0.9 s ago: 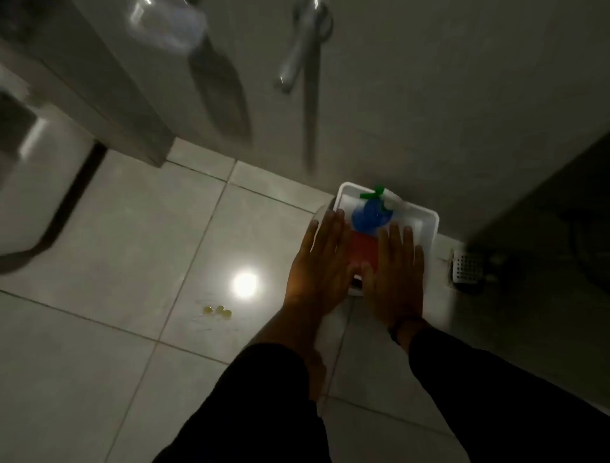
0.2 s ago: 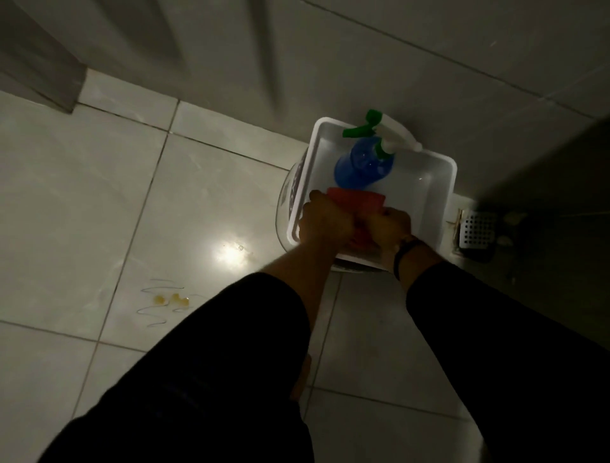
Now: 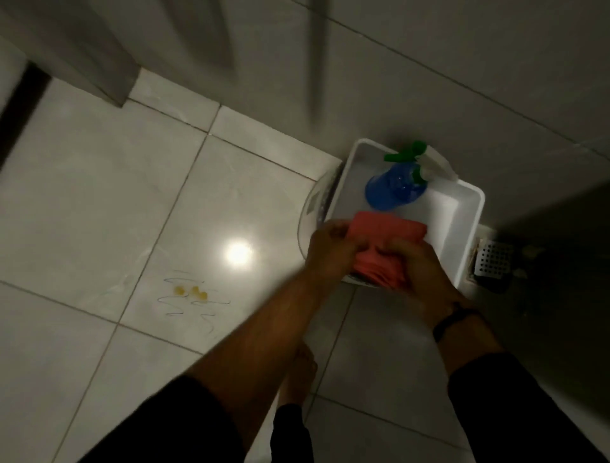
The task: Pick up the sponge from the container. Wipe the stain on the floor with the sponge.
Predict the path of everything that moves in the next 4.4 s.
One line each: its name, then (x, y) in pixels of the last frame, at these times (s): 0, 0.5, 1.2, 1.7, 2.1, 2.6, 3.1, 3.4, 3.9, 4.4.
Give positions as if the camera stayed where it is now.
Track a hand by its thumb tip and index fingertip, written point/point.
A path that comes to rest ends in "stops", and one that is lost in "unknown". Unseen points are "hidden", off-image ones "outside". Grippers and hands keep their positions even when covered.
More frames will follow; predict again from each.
folded red cleaning cloth: (384, 246) (205, 338) (175, 264) (189, 261) (188, 336) (182, 325) (218, 334) (199, 324) (128, 308) (189, 276)
left hand: (358, 245)/(351, 230) (176, 349)/(168, 331) (151, 343)/(126, 334) stops
right hand: (373, 254)/(368, 236) (203, 328)/(206, 321) (171, 276)/(170, 247) (191, 269)/(192, 241) (199, 348)/(183, 327) (189, 326)/(176, 301) (227, 340)/(214, 321) (207, 341)/(202, 316) (135, 315)/(123, 291) (188, 284)/(185, 256)

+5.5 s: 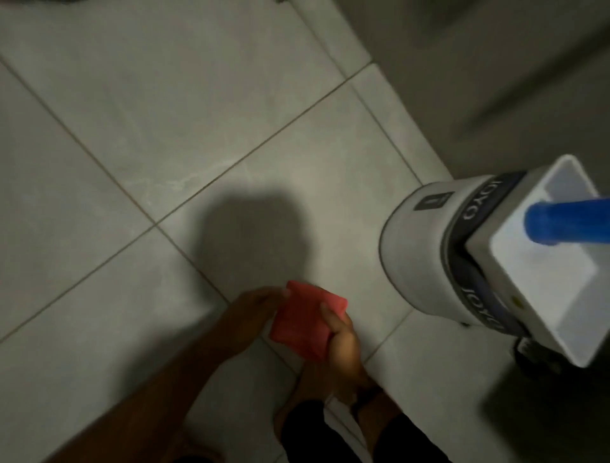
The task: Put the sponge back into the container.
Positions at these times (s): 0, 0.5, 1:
folded red cleaning cloth: (308, 319) (600, 293) (523, 263)
left hand: (282, 298)/(295, 298) (607, 264)/(576, 253) (533, 244)/(514, 240)
right hand: (315, 306)/(303, 294) outside/(603, 276) (525, 272)/(526, 272)

